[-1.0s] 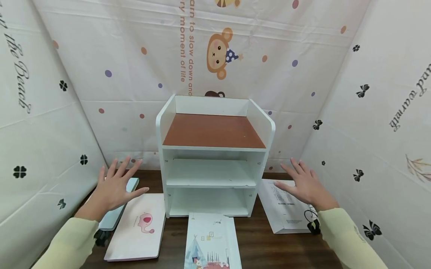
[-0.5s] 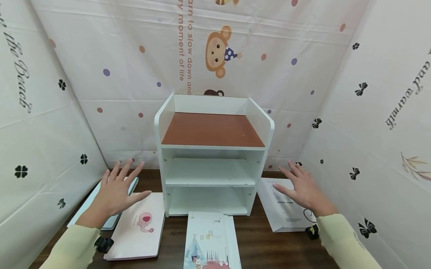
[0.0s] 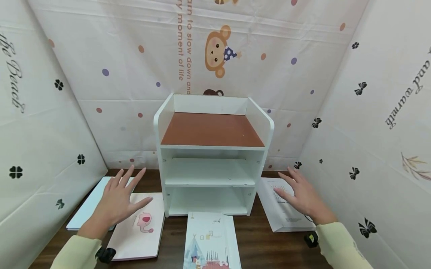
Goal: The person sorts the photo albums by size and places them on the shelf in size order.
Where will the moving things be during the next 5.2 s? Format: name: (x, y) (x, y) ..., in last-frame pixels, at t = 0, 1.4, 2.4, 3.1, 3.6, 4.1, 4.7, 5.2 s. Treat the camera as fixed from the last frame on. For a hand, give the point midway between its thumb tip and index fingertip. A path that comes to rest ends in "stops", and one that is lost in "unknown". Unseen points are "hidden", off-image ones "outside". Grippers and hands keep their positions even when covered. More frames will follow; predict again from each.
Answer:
left hand: (147, 185) (158, 204) (180, 215) (206, 219) (222, 217) (230, 215) (243, 213) (253, 217)
right hand: (281, 184) (279, 202) (289, 208) (298, 208) (303, 208) (307, 205) (311, 201) (315, 201)

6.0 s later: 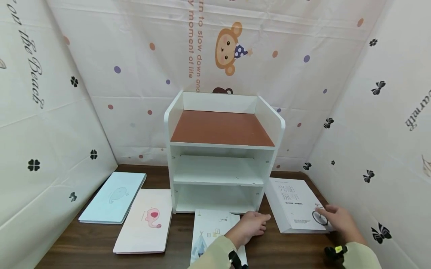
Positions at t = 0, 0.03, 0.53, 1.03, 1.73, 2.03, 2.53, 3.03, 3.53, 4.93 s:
left hand: (272, 220) (272, 220) (275, 219) (275, 217) (279, 218) (279, 216) (278, 216) (282, 215) (287, 221) (284, 217)

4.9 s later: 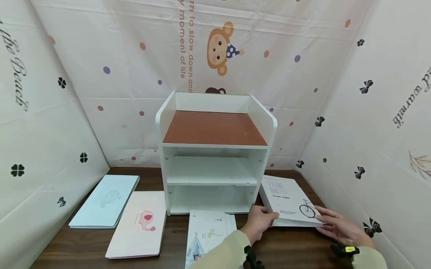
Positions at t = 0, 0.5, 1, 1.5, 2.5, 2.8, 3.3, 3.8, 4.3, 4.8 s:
white photo album with bicycle cover: (288, 200) (288, 200) (288, 200) (288, 199) (291, 196) (292, 196) (293, 194) (293, 191) (295, 187) (297, 185)
left hand: (278, 215) (277, 213) (277, 211) (277, 209) (280, 206) (281, 206) (281, 203) (283, 201) (284, 199) (285, 197)
right hand: (321, 214) (320, 214) (320, 214) (322, 213) (324, 209) (327, 209) (327, 207) (330, 205) (332, 201) (333, 199)

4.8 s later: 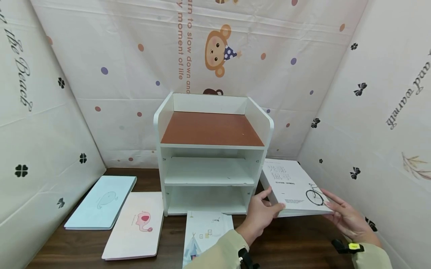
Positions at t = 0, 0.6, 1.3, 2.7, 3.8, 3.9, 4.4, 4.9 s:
white photo album with bicycle cover: (293, 185) (294, 183) (295, 179) (299, 174) (300, 166) (300, 165) (301, 164) (302, 161)
left hand: (281, 197) (282, 194) (283, 190) (286, 186) (286, 178) (287, 177) (288, 175) (288, 172)
right hand: (328, 199) (332, 196) (333, 192) (338, 187) (338, 179) (338, 178) (341, 175) (341, 172)

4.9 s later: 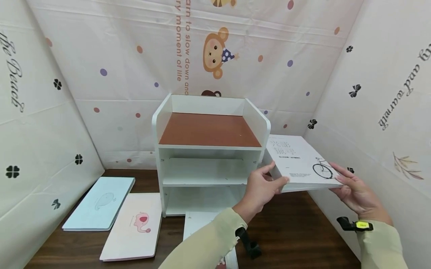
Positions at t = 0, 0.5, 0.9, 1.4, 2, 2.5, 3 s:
white photo album with bicycle cover: (298, 161) (299, 157) (301, 154) (301, 151) (302, 149) (303, 146) (302, 141)
left hand: (285, 171) (286, 167) (287, 163) (287, 160) (287, 157) (288, 153) (287, 148)
right hand: (337, 171) (337, 168) (340, 165) (339, 161) (340, 159) (342, 155) (342, 150)

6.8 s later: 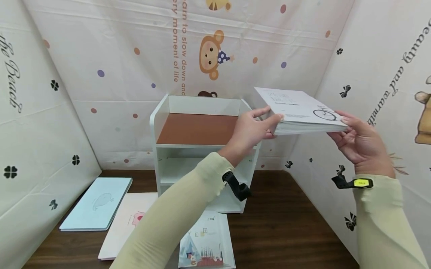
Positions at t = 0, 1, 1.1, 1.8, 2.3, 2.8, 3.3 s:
white photo album with bicycle cover: (297, 108) (270, 107) (267, 108) (246, 113) (238, 115) (227, 118) (218, 122)
left hand: (280, 110) (247, 110) (244, 111) (222, 116) (210, 119) (198, 124) (188, 128)

